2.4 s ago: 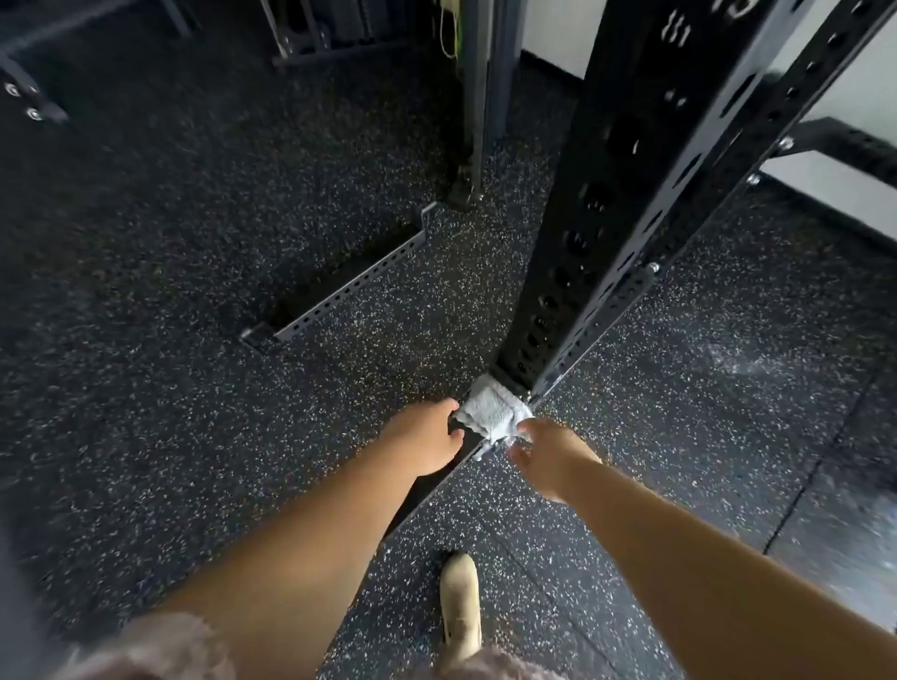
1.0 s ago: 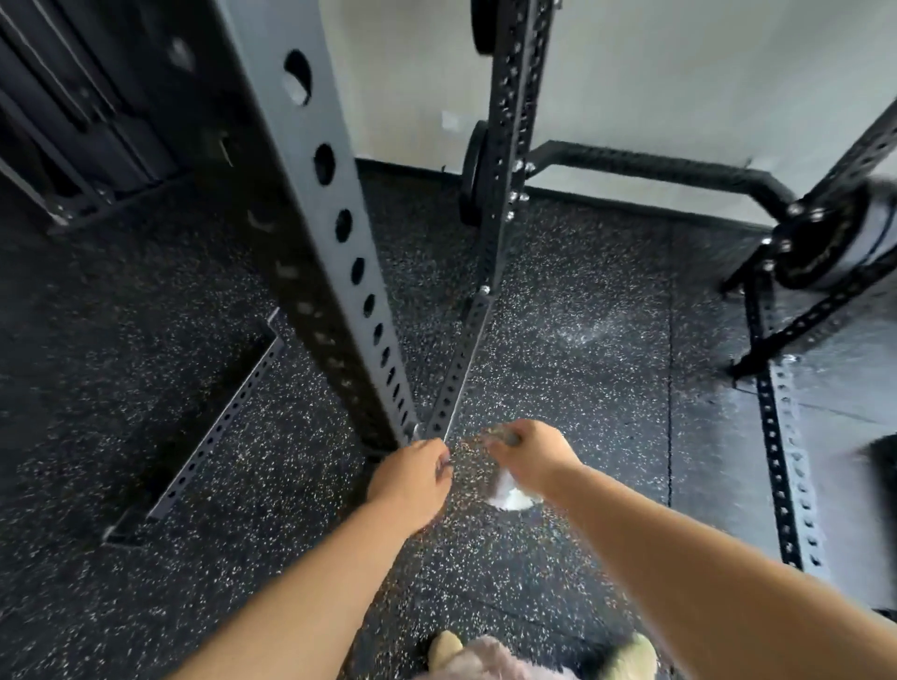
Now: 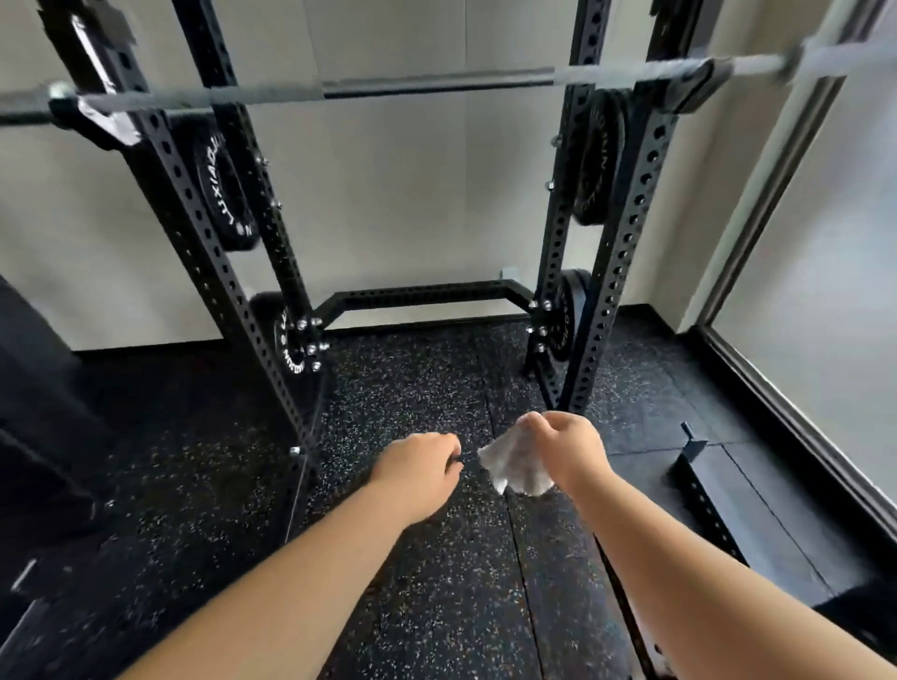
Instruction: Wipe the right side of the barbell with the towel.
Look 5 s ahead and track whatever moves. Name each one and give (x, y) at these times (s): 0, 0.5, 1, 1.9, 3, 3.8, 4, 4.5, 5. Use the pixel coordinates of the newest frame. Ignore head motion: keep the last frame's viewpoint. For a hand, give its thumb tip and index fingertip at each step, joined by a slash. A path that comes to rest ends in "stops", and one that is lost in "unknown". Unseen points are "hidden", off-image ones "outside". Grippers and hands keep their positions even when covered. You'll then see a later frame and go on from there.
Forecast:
small gray towel: (514, 460) (568, 403) (606, 309) (725, 200) (809, 97) (825, 46) (832, 47) (840, 48) (858, 40)
left hand: (459, 458)/(457, 454) (521, 380)/(518, 377) (565, 289)/(560, 296) (695, 186)/(688, 192) (795, 72)/(801, 59) (820, 38)/(812, 31) (829, 33)/(799, 46) (820, 36)/(803, 42) (814, 31)/(793, 42)
right hand: (531, 413)/(522, 434) (579, 369)/(578, 376) (624, 288)/(622, 293) (735, 169)/(731, 171) (844, 65)/(848, 48) (814, 61)/(825, 31) (829, 61)/(839, 34) (847, 55)/(847, 35) (861, 45)/(860, 33)

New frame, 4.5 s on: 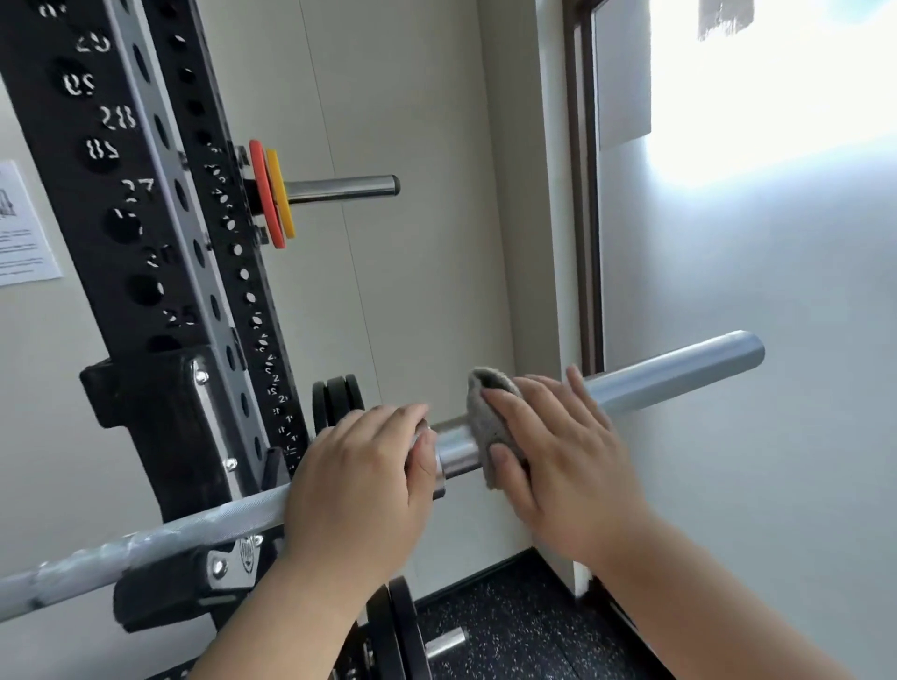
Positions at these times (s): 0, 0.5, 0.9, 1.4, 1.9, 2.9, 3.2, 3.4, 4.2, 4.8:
small gray towel: (489, 421) (514, 403) (497, 397) (459, 415) (467, 418) (559, 379) (593, 390) (547, 393) (583, 382) (595, 367)
left hand: (424, 430)/(423, 417) (410, 422)/(408, 415) (420, 446)/(411, 418) (444, 430)/(425, 411) (444, 394)/(441, 417) (517, 379)/(489, 419) (520, 403)/(491, 436) (533, 380)/(506, 414) (545, 421)/(503, 405) (549, 378)/(525, 415)
right hand: (502, 438)/(494, 393) (519, 418)/(515, 385) (501, 415)/(494, 390) (475, 443)/(464, 409) (482, 441)/(468, 417) (568, 394)/(558, 389) (609, 370)/(600, 379) (565, 417)/(550, 394) (598, 394)/(584, 384) (607, 388)/(590, 375)

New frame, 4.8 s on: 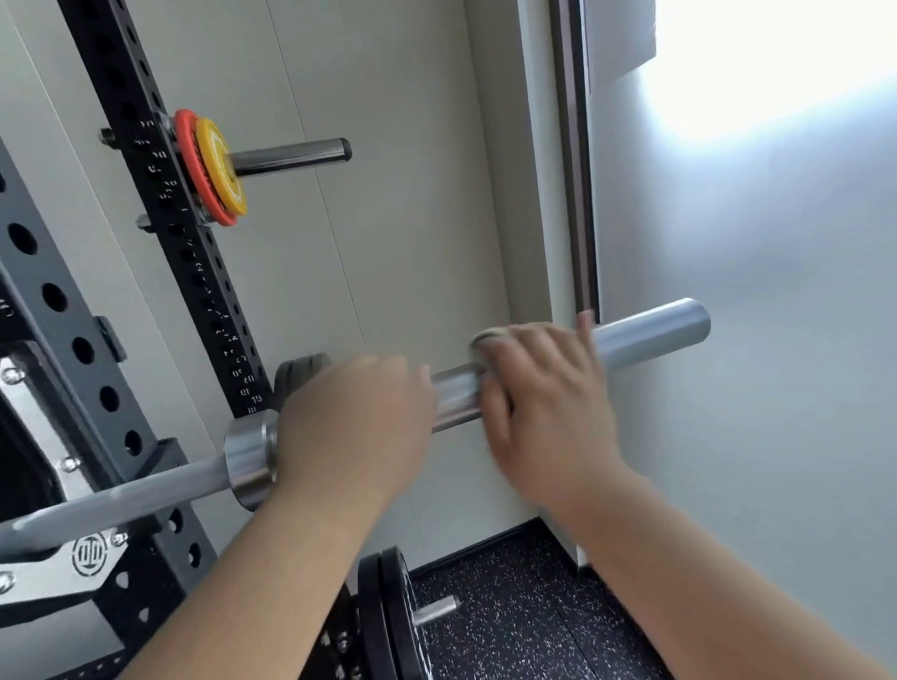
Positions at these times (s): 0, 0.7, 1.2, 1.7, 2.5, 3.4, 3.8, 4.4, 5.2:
small gray towel: (488, 348) (579, 356) (537, 357) (595, 350) (635, 331) (646, 343) (635, 328) (571, 387) (604, 373)
left hand: (414, 365)/(385, 408) (454, 383)/(419, 410) (460, 399)/(432, 387) (501, 331)/(459, 383) (505, 369)/(460, 387) (511, 334)/(455, 385) (518, 394)/(465, 395) (490, 367)/(452, 405) (477, 347)/(439, 396)
right hand: (496, 373)/(485, 357) (588, 336)/(574, 328) (531, 377)/(531, 346) (610, 351)/(588, 319) (631, 328)/(620, 306) (665, 311)/(651, 291) (631, 309)/(622, 315) (572, 344)/(557, 339) (612, 322)/(599, 330)

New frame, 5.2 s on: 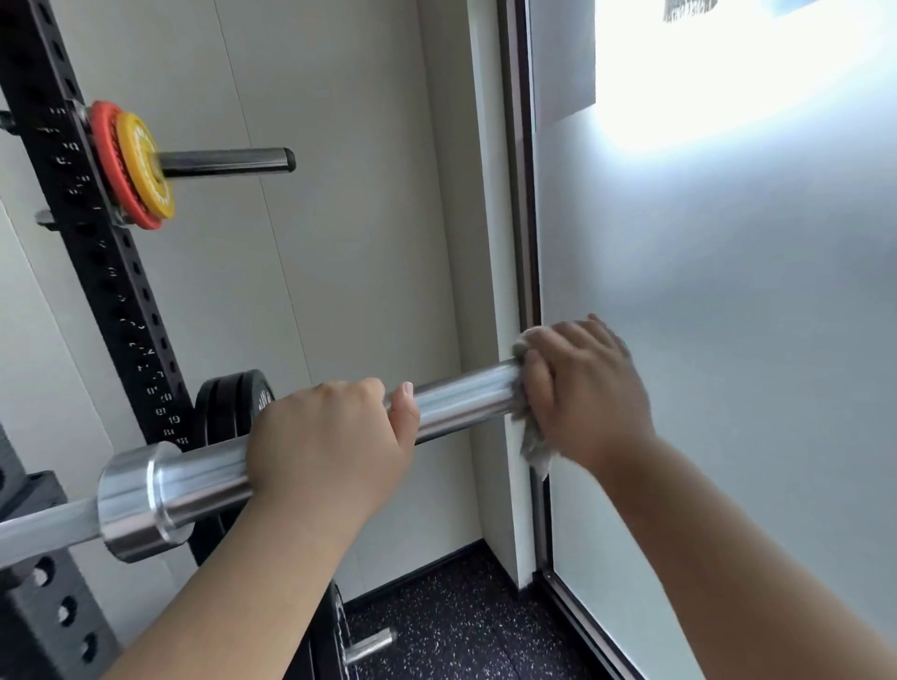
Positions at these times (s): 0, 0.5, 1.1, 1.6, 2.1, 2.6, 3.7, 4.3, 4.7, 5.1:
small gray towel: (531, 404) (547, 411) (449, 447) (431, 410) (378, 452) (428, 465) (351, 503) (189, 540) (197, 543) (226, 520)
left hand: (401, 378)/(360, 428) (400, 402)/(363, 435) (350, 373)/(315, 418) (346, 414)/(315, 446) (321, 391)/(304, 440) (301, 419)/(307, 441) (212, 485)/(211, 441) (122, 476)/(159, 445) (127, 515)/(140, 455) (135, 511)/(132, 479)
right hand: (539, 355)/(528, 361) (548, 346)/(543, 367) (443, 378)/(444, 390) (425, 378)/(426, 388) (379, 409)/(379, 404) (428, 368)/(433, 389) (348, 393)/(356, 406) (188, 483)/(192, 457) (191, 470)/(211, 451) (220, 507)/(252, 443)

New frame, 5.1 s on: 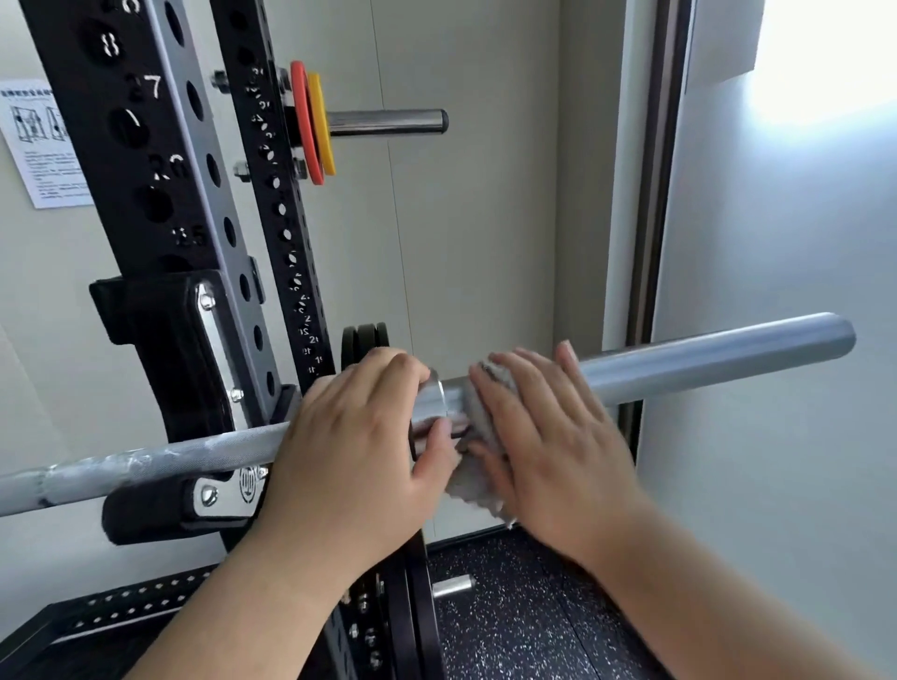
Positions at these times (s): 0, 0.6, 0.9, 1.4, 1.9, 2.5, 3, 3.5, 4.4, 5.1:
small gray towel: (479, 442) (655, 403) (658, 412) (748, 395) (762, 389) (759, 361) (648, 341) (619, 357) (529, 407) (474, 440)
left hand: (438, 420)/(424, 394) (519, 393)/(486, 387) (631, 377)/(568, 366) (666, 359)/(609, 375) (670, 327)/(604, 369) (627, 371)/(602, 346) (563, 404)/(530, 369) (546, 383)/(530, 382) (455, 445)/(419, 382) (418, 470)/(408, 422)
right hand: (479, 430)/(493, 379) (683, 336)/(666, 333) (696, 359)/(680, 337) (795, 333)/(772, 312) (815, 342)/(832, 313) (814, 328)/(871, 341) (657, 341)/(627, 339) (631, 351)/(607, 351) (537, 374)/(530, 363) (473, 382)/(464, 376)

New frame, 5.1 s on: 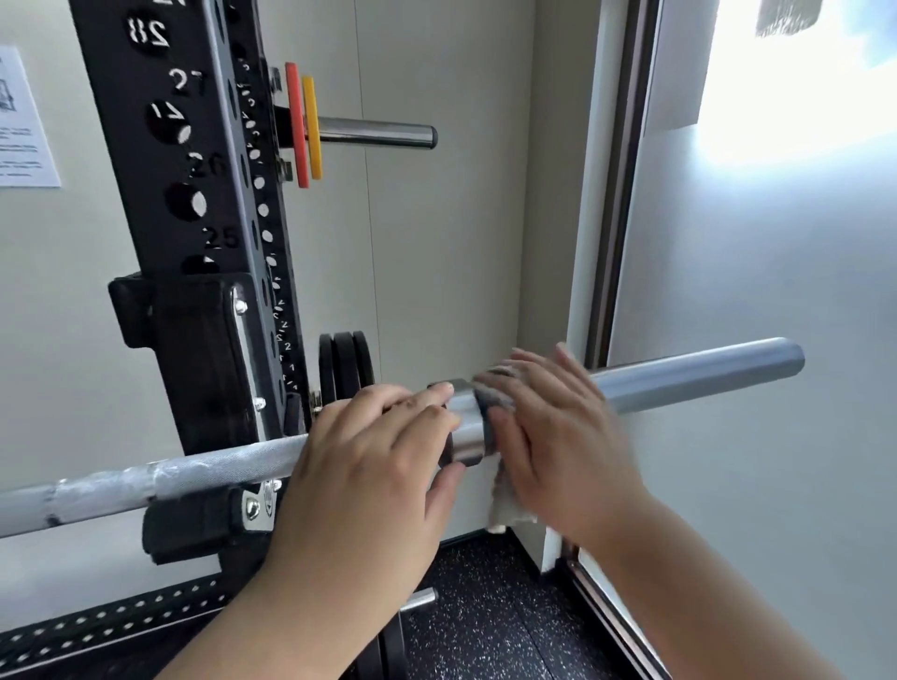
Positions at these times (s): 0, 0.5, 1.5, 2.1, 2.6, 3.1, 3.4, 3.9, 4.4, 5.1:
small gray towel: (502, 449) (507, 464) (473, 431) (500, 467) (515, 464) (488, 493) (517, 459) (496, 497) (502, 498) (501, 439)
left hand: (455, 478)/(445, 431) (424, 476)/(399, 405) (465, 436)/(395, 401) (471, 456)/(402, 442) (464, 461)/(415, 459) (464, 439)/(406, 450) (471, 450)/(409, 440) (462, 451)/(409, 448) (479, 458)/(410, 457) (503, 425)/(402, 457)
right hand: (505, 393)/(486, 387) (502, 368)/(490, 391) (450, 347)/(450, 391) (476, 365)/(476, 399) (463, 348)/(482, 384) (430, 361)/(428, 397) (481, 341)/(484, 389) (432, 359)/(437, 397) (486, 381)/(469, 386) (504, 379)/(494, 397)

